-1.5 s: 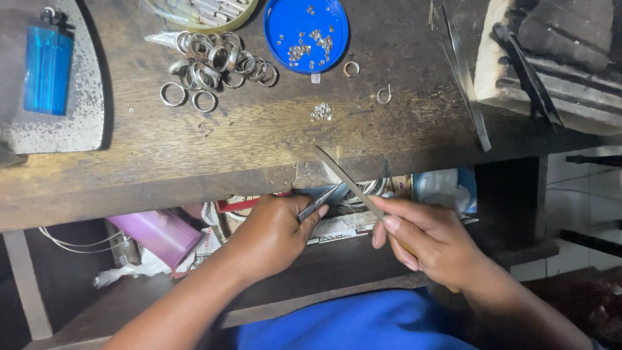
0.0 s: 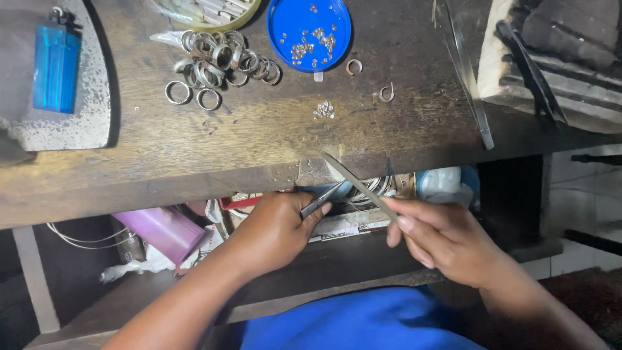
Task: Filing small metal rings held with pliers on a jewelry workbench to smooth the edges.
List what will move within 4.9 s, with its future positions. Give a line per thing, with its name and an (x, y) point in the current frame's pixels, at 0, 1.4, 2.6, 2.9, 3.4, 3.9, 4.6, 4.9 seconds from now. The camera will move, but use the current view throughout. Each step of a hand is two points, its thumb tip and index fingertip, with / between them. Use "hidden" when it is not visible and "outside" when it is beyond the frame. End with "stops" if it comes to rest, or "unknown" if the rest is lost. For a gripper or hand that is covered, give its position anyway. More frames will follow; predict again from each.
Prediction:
flat metal file with yellow-brown handle: (371, 196) (411, 188) (342, 185) (342, 183) (366, 171) (364, 200) (376, 210) (360, 196)
steel needle-nose pliers: (320, 201) (319, 202) (326, 232) (325, 232) (313, 202) stops
tiny silver ring piece: hidden hidden (359, 224) (359, 224) (340, 182) hidden hidden hidden
left hand: (328, 208)/(303, 229) (325, 210)/(307, 226) (331, 243)/(314, 244) (332, 243)/(314, 242) (322, 210)/(298, 227) (324, 209)/(304, 226) stops
right hand: (403, 224)/(382, 197) (439, 223)/(420, 188) (361, 226)/(356, 182) (359, 225)/(354, 181) (385, 215)/(376, 175) (387, 223)/(367, 195) (405, 236)/(386, 209) (383, 219)/(365, 192)

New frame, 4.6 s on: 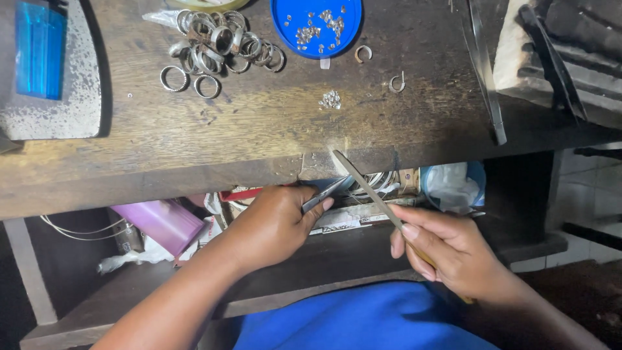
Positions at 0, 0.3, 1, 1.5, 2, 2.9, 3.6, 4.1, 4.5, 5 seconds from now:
flat metal file with yellow-brown handle: (382, 205) (366, 191) (386, 210) (380, 207) (373, 155) (356, 173) (353, 166) (388, 208) (371, 202) (373, 204)
steel needle-nose pliers: (323, 195) (321, 196) (322, 196) (321, 196) (327, 216) (329, 232) (328, 225) (321, 196) stops
tiny silver ring piece: hidden hidden hidden hidden (360, 205) (365, 226) (366, 216) (347, 176) hidden hidden
left hand: (329, 204)/(310, 221) (330, 203)/(306, 223) (331, 204)/(309, 224) (330, 203)/(307, 223) (328, 227)/(320, 226) (338, 244)/(315, 243) (331, 236)/(315, 240) (329, 205)/(309, 215) stops
right hand: (411, 233)/(393, 204) (390, 215)/(371, 187) (413, 239)/(396, 209) (405, 239)/(389, 209) (387, 214)/(384, 172) (372, 233)/(380, 185) (367, 221)/(374, 176) (413, 238)/(395, 205) (393, 230)/(378, 200) (401, 237)/(384, 207)

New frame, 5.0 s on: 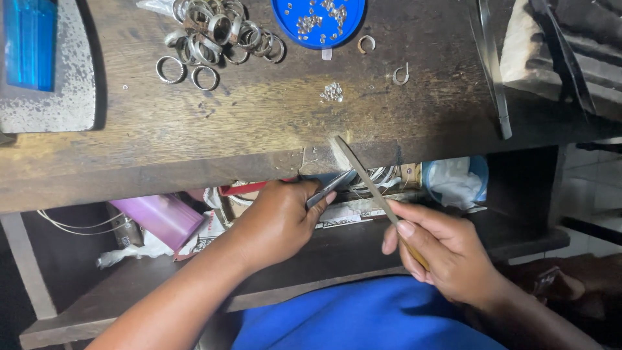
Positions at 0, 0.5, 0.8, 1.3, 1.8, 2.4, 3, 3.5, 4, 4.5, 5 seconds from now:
flat metal file with yellow-brown handle: (378, 197) (354, 165) (355, 172) (356, 170) (383, 157) (373, 191) (371, 183) (369, 181) (370, 162) (363, 153) (369, 151)
steel needle-nose pliers: (327, 190) (331, 219) (331, 227) (332, 224) (319, 187) (324, 190) (324, 190) (324, 191) (324, 191) (333, 216) (335, 216)
tiny silver ring piece: hidden hidden (368, 219) (368, 217) (346, 167) hidden hidden hidden (353, 170) (370, 203) (370, 205)
left hand: (332, 197)/(317, 211) (336, 228)/(315, 236) (339, 238)/(321, 237) (339, 236)/(322, 234) (326, 196)/(305, 214) (331, 197)/(312, 213) (332, 198)/(312, 213) (331, 199)/(311, 214) (332, 200)/(310, 216) (346, 225)/(322, 232) (347, 231)/(329, 230)
right hand: (406, 231)/(389, 200) (376, 218)/(378, 170) (373, 222)/(381, 177) (369, 220)/(380, 178) (399, 205)/(396, 160) (395, 216)/(377, 186) (399, 210)/(380, 182) (395, 208)/(376, 180) (401, 195)/(380, 167) (370, 206)/(381, 164) (377, 206)/(395, 163)

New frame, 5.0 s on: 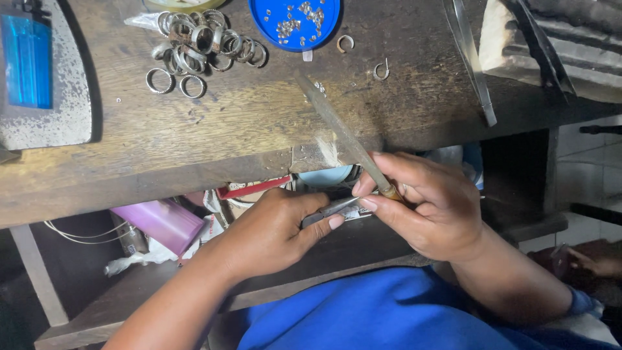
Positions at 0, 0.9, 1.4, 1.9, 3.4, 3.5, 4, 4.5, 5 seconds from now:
flat metal file with yellow-brown handle: (354, 145) (368, 188) (365, 183) (361, 178) (331, 150) (330, 149) (325, 153) (353, 123) (384, 194)
steel needle-nose pliers: (328, 211) (319, 188) (319, 188) (318, 189) (326, 215) (326, 214) (327, 214) (318, 195) (316, 188)
left hand: (340, 224)/(323, 224) (328, 195)/(308, 213) (327, 195)/(309, 214) (328, 196)/(308, 218) (339, 229)/(319, 237) (338, 227)/(322, 233) (337, 226)/(328, 226) (323, 205)/(309, 218) (323, 197)/(305, 213)
right hand: (367, 198)/(379, 154) (395, 217)/(377, 186) (391, 210)/(373, 182) (385, 204)/(366, 175) (365, 202)/(359, 150) (364, 199)/(355, 148) (357, 203)/(348, 152) (375, 185)/(375, 132) (415, 217)/(391, 190)

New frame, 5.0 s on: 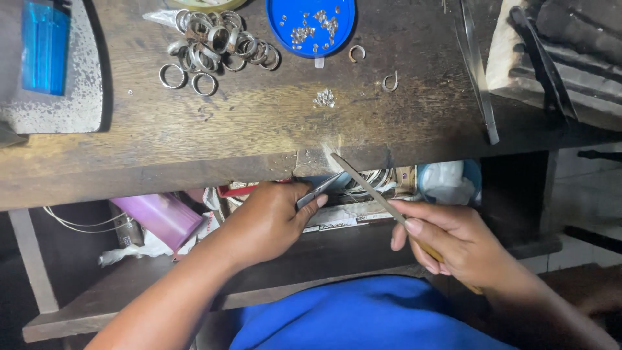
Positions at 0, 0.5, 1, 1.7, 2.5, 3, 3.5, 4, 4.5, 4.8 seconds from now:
flat metal file with yellow-brown handle: (384, 202) (384, 199) (383, 198) (343, 169) (344, 164) (341, 166) (339, 165) (369, 156) (368, 201) (375, 208)
steel needle-nose pliers: (317, 192) (320, 190) (319, 191) (326, 220) (325, 222) (325, 221) (324, 220) (313, 193) stops
tiny silver ring piece: hidden hidden hidden (363, 212) (361, 212) (359, 212) (359, 210) (341, 173) (346, 184) (349, 192)
left hand: (323, 201)/(304, 215) (325, 200)/(309, 214) (325, 201)/(309, 217) (332, 233)/(309, 241) (333, 237)/(313, 238) (332, 235)/(312, 236) (331, 233)/(311, 233) (322, 201)/(297, 216) (323, 199)/(306, 214) (322, 200)/(307, 213)
right hand: (412, 227)/(391, 199) (417, 225)/(399, 198) (415, 226)/(395, 198) (364, 218)/(363, 174) (361, 216)/(366, 171) (361, 217)/(362, 173) (360, 211)/(363, 169) (385, 202)/(381, 162) (386, 220)/(366, 191) (403, 241)/(386, 210)

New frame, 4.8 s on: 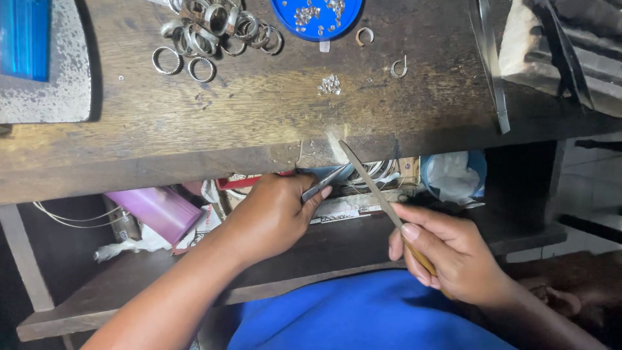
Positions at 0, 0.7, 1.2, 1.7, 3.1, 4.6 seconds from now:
flat metal file with yellow-brown handle: (382, 200) (347, 162) (350, 164) (362, 151) (372, 145) (382, 163)
steel needle-nose pliers: (322, 184) (329, 211) (329, 218) (328, 204) (325, 199) (314, 183)
tiny silver ring piece: (356, 183) (366, 204) (365, 211) (363, 192) (357, 186) (343, 164)
left hand: (327, 192)/(311, 205) (335, 223)/(318, 227) (337, 231)/(310, 231) (333, 218)/(316, 221) (333, 212)/(328, 212) (321, 191)/(295, 211)
right hand: (411, 234)/(394, 202) (367, 212)/(372, 168) (367, 211)/(376, 171) (368, 200)/(377, 155) (393, 201)/(392, 154) (402, 208)/(395, 170)

